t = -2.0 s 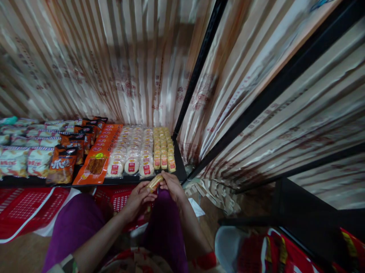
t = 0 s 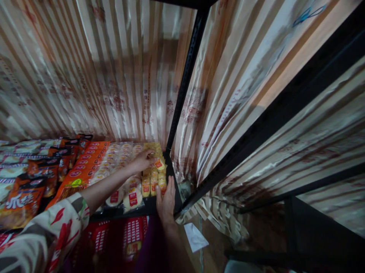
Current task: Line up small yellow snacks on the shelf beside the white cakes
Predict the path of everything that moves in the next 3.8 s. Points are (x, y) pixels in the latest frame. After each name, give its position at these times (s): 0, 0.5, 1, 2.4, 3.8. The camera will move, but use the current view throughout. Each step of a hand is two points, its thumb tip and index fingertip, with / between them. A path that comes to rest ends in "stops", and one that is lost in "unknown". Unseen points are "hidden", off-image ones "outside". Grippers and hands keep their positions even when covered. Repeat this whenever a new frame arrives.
small yellow snack packet: (159, 162) (163, 149) (167, 145) hidden (165, 149)
left hand: (157, 160)/(158, 154) (160, 146)/(162, 143) (165, 144)/(168, 142) unknown
right hand: (159, 187)/(170, 177) (157, 181)/(167, 172) (157, 182)/(166, 173) (157, 182)/(165, 173) (172, 189)/(174, 182)

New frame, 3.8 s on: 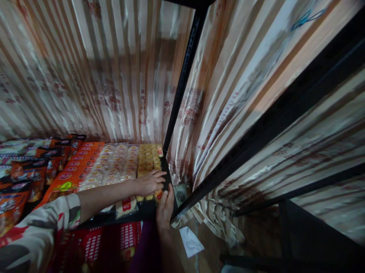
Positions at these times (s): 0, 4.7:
small yellow snack packet: (159, 194) (167, 160)
left hand: (156, 192)/(162, 190) (165, 163)/(168, 165)
right hand: (166, 193)/(169, 185) (158, 187)/(164, 178)

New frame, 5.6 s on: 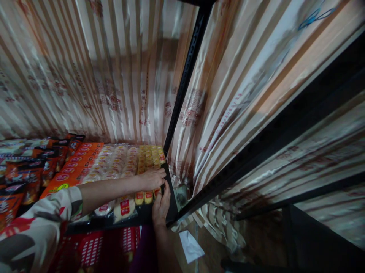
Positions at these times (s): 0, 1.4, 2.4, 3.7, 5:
small yellow snack packet: (157, 190) (163, 156) (163, 160) stops
left hand: (162, 184)/(159, 186) (163, 151)/(165, 152) (162, 156)/(165, 155) (163, 157)/(166, 156) (162, 171)/(161, 174)
right hand: (161, 192)/(165, 182) (154, 191)/(159, 179) (154, 190)/(160, 179) (154, 190)/(160, 180) (158, 192)/(162, 183)

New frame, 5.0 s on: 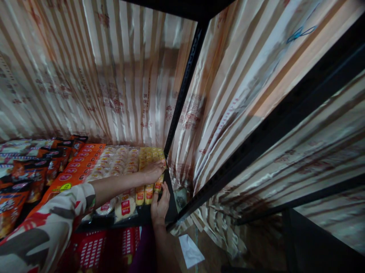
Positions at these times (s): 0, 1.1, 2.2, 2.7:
small yellow snack packet: (159, 183) (165, 163) (164, 166) (165, 167)
left hand: (162, 173)/(161, 175) (163, 155)/(165, 156) (163, 157)/(164, 159) (164, 159)/(165, 162)

